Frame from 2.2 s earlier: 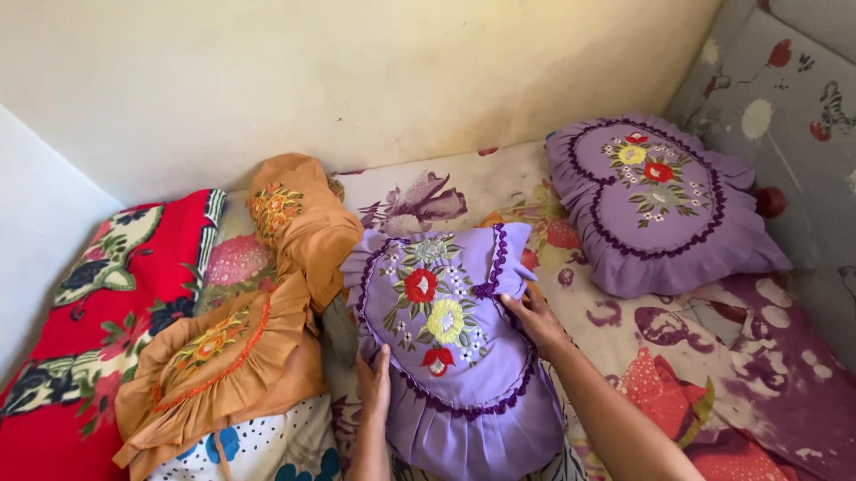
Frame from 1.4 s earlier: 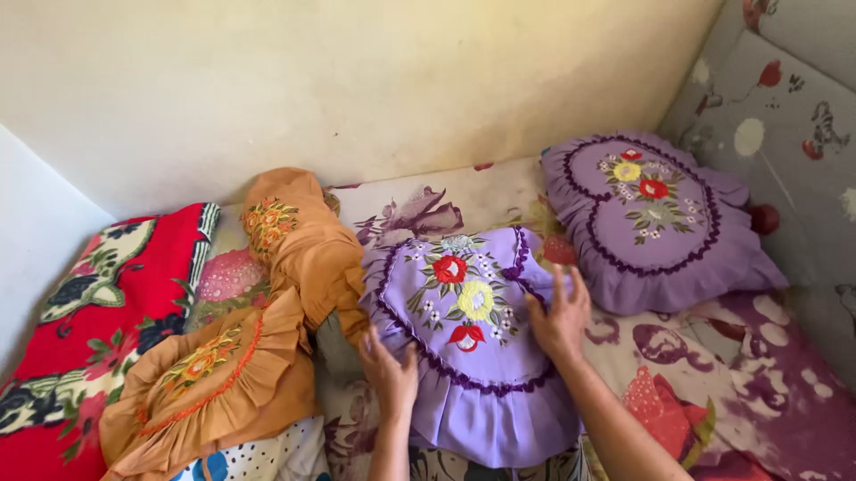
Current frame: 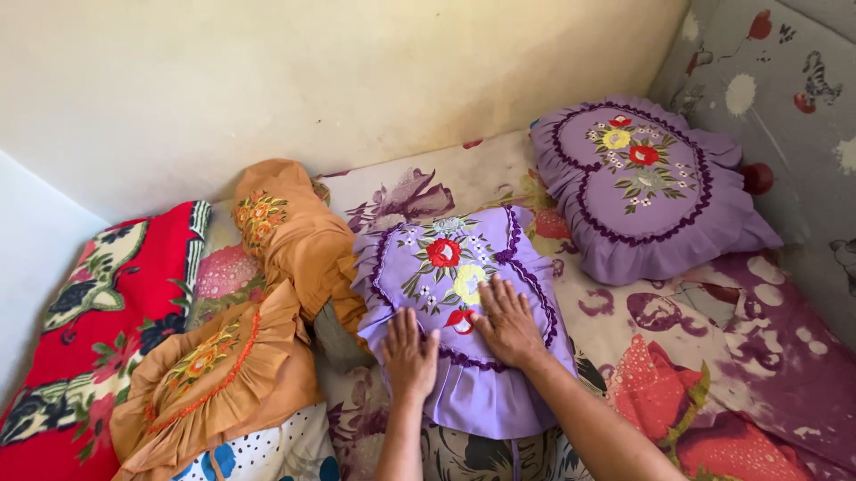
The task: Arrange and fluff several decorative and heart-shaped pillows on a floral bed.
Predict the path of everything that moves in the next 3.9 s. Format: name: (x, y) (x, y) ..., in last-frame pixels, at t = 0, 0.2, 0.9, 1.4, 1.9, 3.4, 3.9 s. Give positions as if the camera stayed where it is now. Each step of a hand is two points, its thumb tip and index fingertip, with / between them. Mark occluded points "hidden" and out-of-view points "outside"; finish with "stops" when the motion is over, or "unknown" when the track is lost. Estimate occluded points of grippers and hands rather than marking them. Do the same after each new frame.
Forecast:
left hand: (437, 332)/(410, 308) (412, 331)/(384, 314) (431, 334)/(402, 313) (436, 375)/(425, 346) (461, 349)/(437, 317) (408, 359)/(377, 340) (420, 345)/(396, 323)
right hand: (473, 316)/(483, 282) (481, 302)/(506, 273) (472, 346)/(491, 307) (460, 338)/(470, 303) (460, 362)/(456, 326) (536, 337)/(552, 316) (527, 342)/(517, 315)

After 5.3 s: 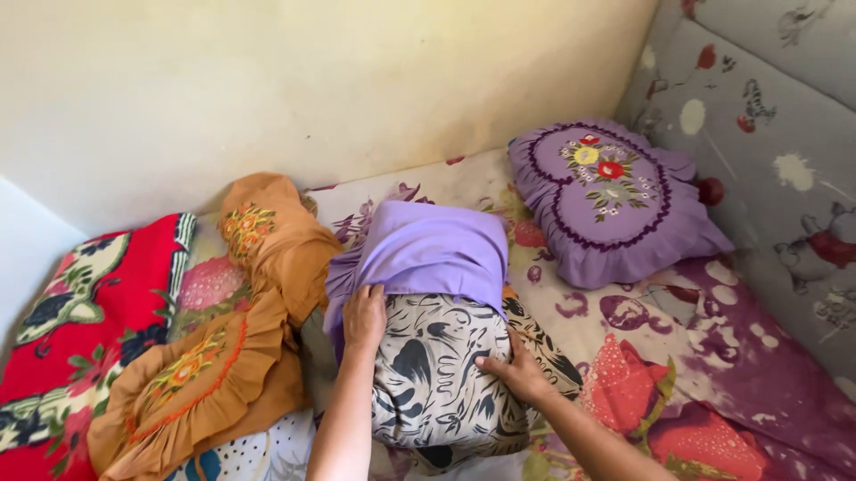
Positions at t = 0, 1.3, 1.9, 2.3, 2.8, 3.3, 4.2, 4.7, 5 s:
patterned pillow in purple ruffled embroidered cover: (436, 321) (449, 321) (452, 326) (444, 324) (458, 328) (395, 342) (417, 337) (454, 338) (440, 325)
left hand: (386, 298)/(382, 282) (530, 354)/(533, 355) (373, 383)/(371, 371) (412, 401)/(420, 390) (422, 448)/(421, 439) (382, 340)/(362, 315) (355, 330)/(322, 327) (431, 276)/(400, 247) (414, 275)/(386, 259)
right hand: (479, 360)/(504, 327) (506, 381)/(507, 356) (533, 369)/(555, 349) (526, 298)/(524, 278) (525, 263)/(537, 240) (408, 386)/(413, 340) (461, 339)/(476, 298) (495, 272)/(517, 236) (448, 277)/(456, 247)

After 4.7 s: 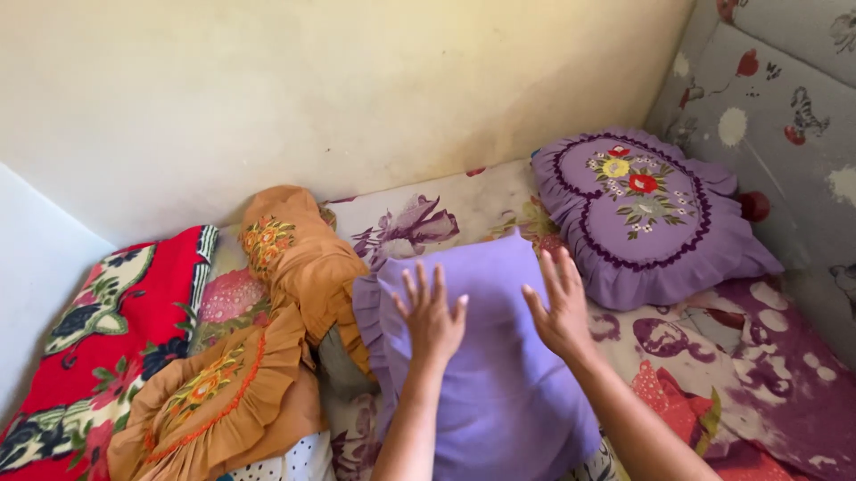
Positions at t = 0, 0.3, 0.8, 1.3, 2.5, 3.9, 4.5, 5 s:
patterned pillow in purple ruffled embroidered cover: (481, 361) (465, 345) (462, 338) (466, 344) (471, 367) (499, 345) (497, 351) (490, 354)
left hand: (458, 294)/(426, 264) (439, 292)/(410, 274) (425, 276)/(394, 268) (424, 295)/(391, 281) (455, 373)/(424, 346) (427, 401)/(424, 384) (432, 377)/(432, 367) (401, 425)/(401, 423)
right hand: (525, 292)/(548, 255) (473, 295)/(482, 264) (475, 267)/(500, 253) (485, 277)/(505, 254) (502, 360)/(521, 326) (439, 406)/(433, 354) (520, 396)/(520, 368) (579, 374)/(584, 361)

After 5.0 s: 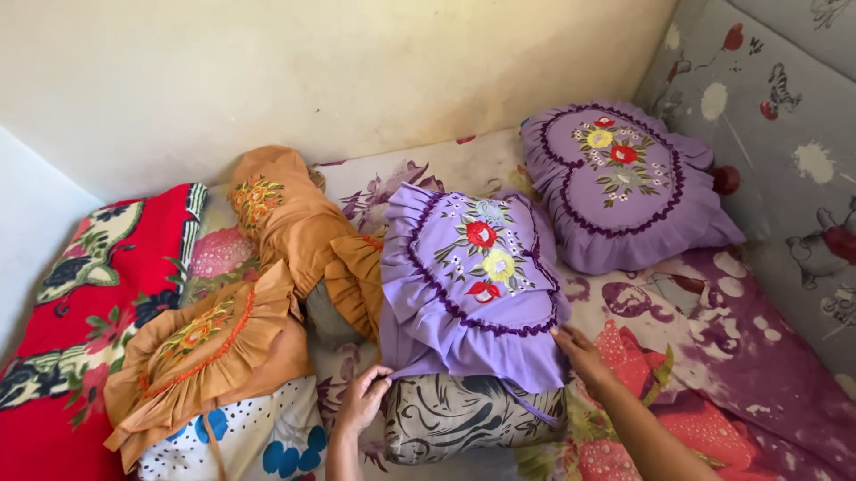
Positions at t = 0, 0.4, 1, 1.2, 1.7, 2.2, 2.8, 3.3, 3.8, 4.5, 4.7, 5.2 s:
patterned pillow in purple ruffled embroidered cover: (475, 314) (463, 303) (462, 296) (455, 297) (448, 301) (447, 306) (448, 305) (454, 298) stops
left hand: (389, 377)/(390, 375) (415, 336)/(404, 318) (422, 354)/(385, 333) (469, 352)/(452, 317) (433, 360)/(440, 346) (381, 383)/(375, 372) (399, 405)/(387, 392) (400, 427)/(392, 413) (491, 396)/(483, 370) (550, 343)/(553, 335) (535, 338)/(544, 317) (540, 297)/(538, 280)
right hand: (557, 333)/(563, 323) (500, 289)/(496, 278) (539, 298)/(555, 281) (523, 315)/(535, 282) (514, 349)/(514, 309) (530, 352)/(535, 331) (546, 342)/(554, 316) (465, 410)/(440, 382) (538, 346)/(529, 338) (538, 379)/(545, 355) (535, 374)/(557, 341) (523, 400)/(509, 401)

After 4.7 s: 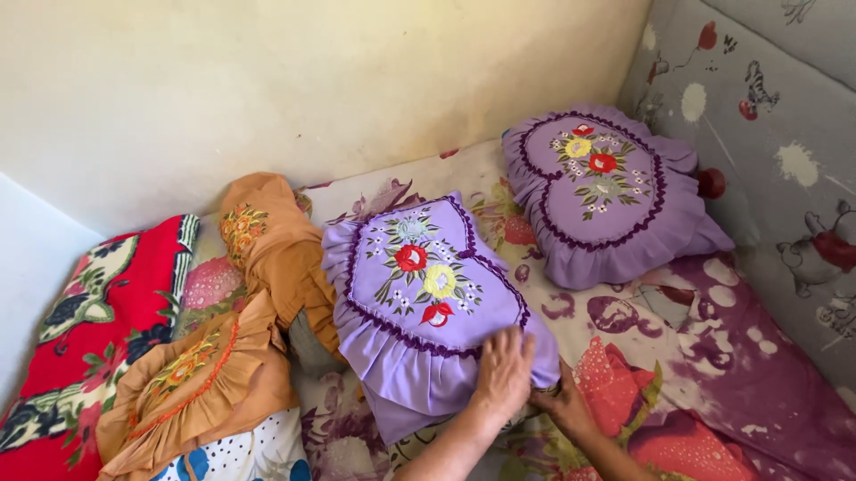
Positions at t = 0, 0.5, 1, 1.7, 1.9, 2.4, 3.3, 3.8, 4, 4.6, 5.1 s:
patterned pillow in purple ruffled embroidered cover: (439, 318) (437, 321) (437, 274) (430, 326) (426, 326) (432, 330) (436, 336) (394, 351) (383, 353) (379, 340) (392, 335)
left hand: (519, 359)/(528, 336) (517, 319)/(513, 301) (426, 381)/(419, 361) (409, 393)/(403, 371) (416, 358)/(413, 342) (410, 432)/(410, 423) (472, 368)/(456, 327) (410, 313)/(390, 288) (367, 313)/(343, 300) (342, 333)/(319, 322) (336, 321)/(311, 327)
right hand: (526, 394)/(549, 357) (515, 422)/(503, 423) (463, 316)/(456, 281) (455, 382)/(440, 361) (481, 357)/(480, 329) (552, 355)/(542, 327) (552, 299)/(555, 282) (425, 442)/(419, 400) (427, 423)/(418, 389) (386, 319)/(378, 287) (416, 287)/(421, 257)

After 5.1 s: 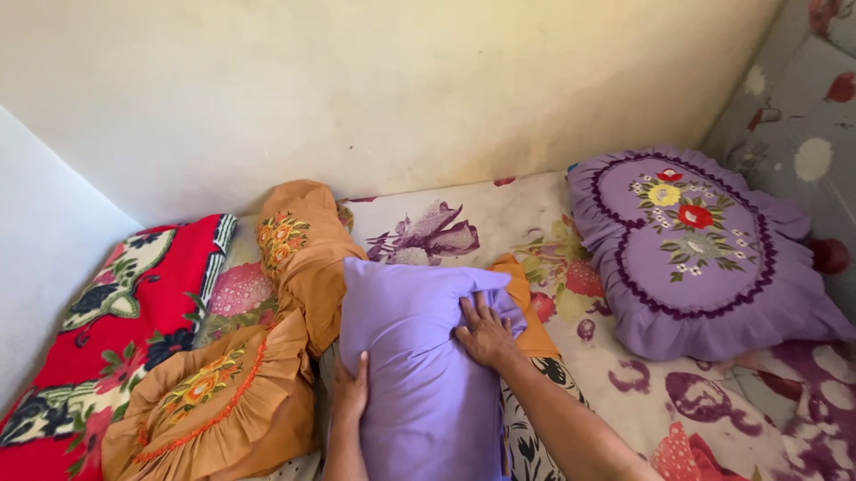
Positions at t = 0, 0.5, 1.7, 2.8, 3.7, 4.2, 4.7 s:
patterned pillow in purple ruffled embroidered cover: (425, 381) (412, 403) (468, 382) (462, 366) (468, 399) (481, 439) (489, 443)
left hand: (364, 352)/(336, 351) (346, 390)/(354, 402) (429, 322)/(408, 299) (421, 322)/(387, 308) (432, 337)/(398, 313) (469, 433)/(436, 393) (428, 424)/(411, 405)
right hand: (457, 329)/(465, 295) (455, 412)/(490, 362) (444, 341)/(449, 301) (441, 312)/(441, 286) (486, 368)/(519, 327) (500, 439)/(515, 391) (574, 468)/(601, 435)

